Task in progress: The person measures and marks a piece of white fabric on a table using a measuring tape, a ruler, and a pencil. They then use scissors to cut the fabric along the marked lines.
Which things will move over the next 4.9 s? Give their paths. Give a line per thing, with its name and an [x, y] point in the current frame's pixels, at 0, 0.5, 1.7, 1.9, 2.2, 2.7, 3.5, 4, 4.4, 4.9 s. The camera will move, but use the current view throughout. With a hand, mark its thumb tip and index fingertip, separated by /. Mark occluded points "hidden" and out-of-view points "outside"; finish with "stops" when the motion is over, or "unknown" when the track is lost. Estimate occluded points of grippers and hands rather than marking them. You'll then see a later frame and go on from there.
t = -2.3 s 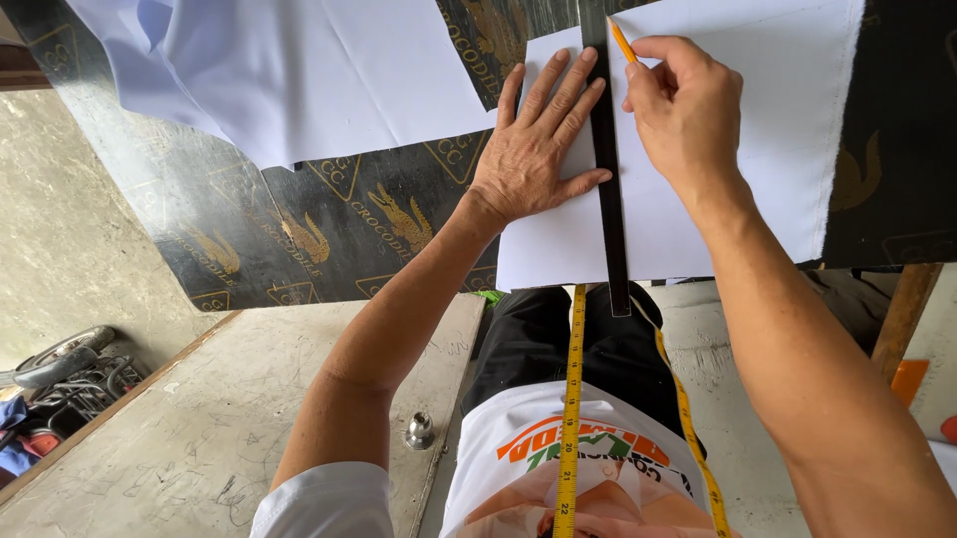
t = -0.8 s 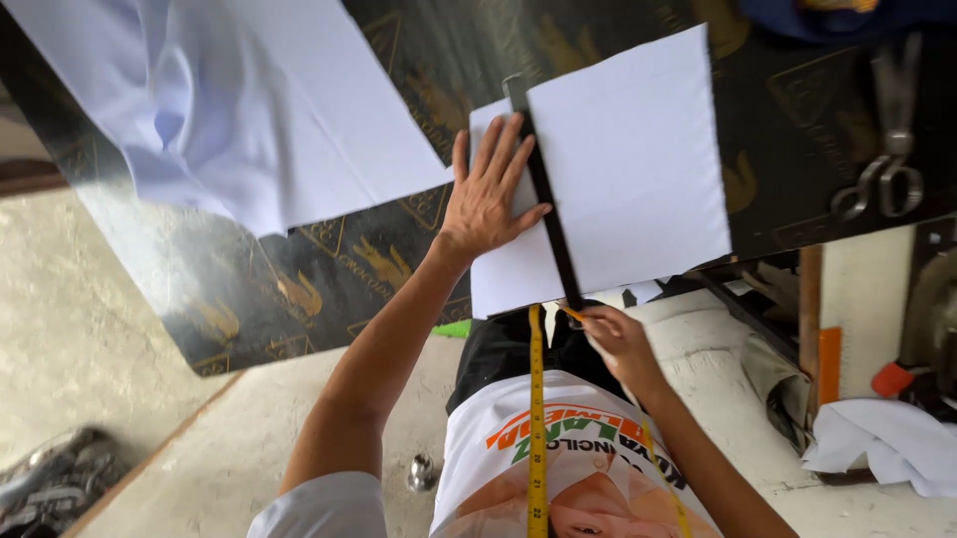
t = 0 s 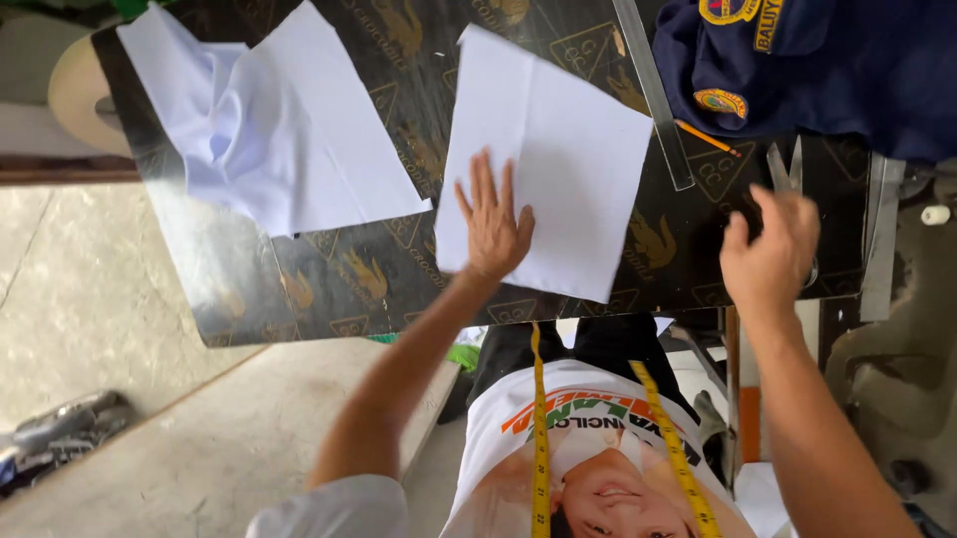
white fabric panel: [538, 164] [507, 220] [450, 227] stops
metal tailor's scissors: [792, 194] [791, 232] [571, 341] [577, 339] [583, 334] [584, 335] [584, 332] [580, 319] [576, 304] [573, 291]
left hand: [525, 211]/[516, 170] [476, 266]/[465, 222] [530, 255]/[519, 207] [532, 255]/[517, 207] [532, 256]/[517, 209] [533, 259]/[516, 213] [530, 270]/[519, 223] stops
right hand: [740, 218]/[753, 191] [770, 286]/[797, 257] [551, 374]/[566, 391] [557, 371]/[570, 383] [558, 363]/[575, 378] [560, 359]/[587, 387] [555, 361]/[577, 375] [549, 346]/[574, 366] [547, 332]/[571, 355] [543, 317]/[566, 343]

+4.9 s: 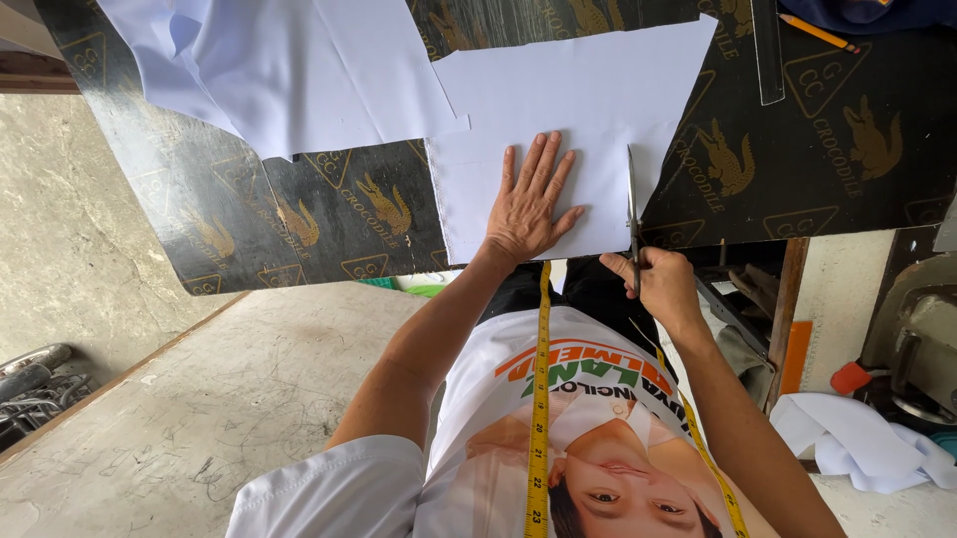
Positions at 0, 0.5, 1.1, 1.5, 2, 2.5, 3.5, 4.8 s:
white fabric panel: [561, 140] [561, 140] [600, 104] [584, 113] [570, 116] stops
metal tailor's scissors: [634, 226] [635, 211] [642, 276] [657, 271] [617, 263] [627, 239] [618, 191] [603, 101]
left hand: [583, 209]/[574, 152] [584, 211]/[576, 153] [585, 178]/[586, 118] [590, 186]/[573, 122] [585, 188]/[571, 127] [586, 191]/[571, 128] [584, 183]/[573, 122] [580, 131]/[569, 72]
right hand: [602, 255]/[624, 283] [602, 241]/[627, 271] [630, 313]/[653, 337] [642, 301]/[642, 329] [607, 302]/[616, 320] [601, 281]/[636, 303] [588, 230]/[618, 260] [576, 154]/[598, 179]

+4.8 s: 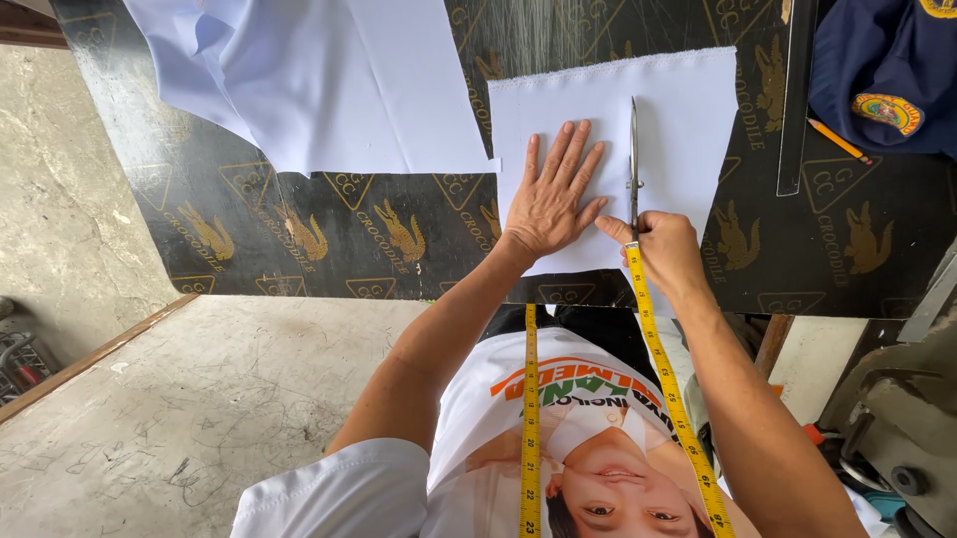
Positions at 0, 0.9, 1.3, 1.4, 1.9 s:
white fabric panel: [583, 167] [591, 165] [588, 172] [588, 172] [557, 202]
white fabric strip: hidden [765, 173] [757, 200] stops
metal tailor's scissors: [634, 179] [746, 191] [724, 273] [724, 289] [760, 244]
left hand: [606, 200]/[604, 143] [601, 229]/[643, 179] [512, 257]/[488, 226] [505, 251]/[469, 223] [479, 240]/[474, 234]
right hand: [601, 224]/[618, 250] [702, 210]/[731, 239] [684, 297]/[692, 335] [683, 305]/[688, 344] [706, 279]/[720, 289]

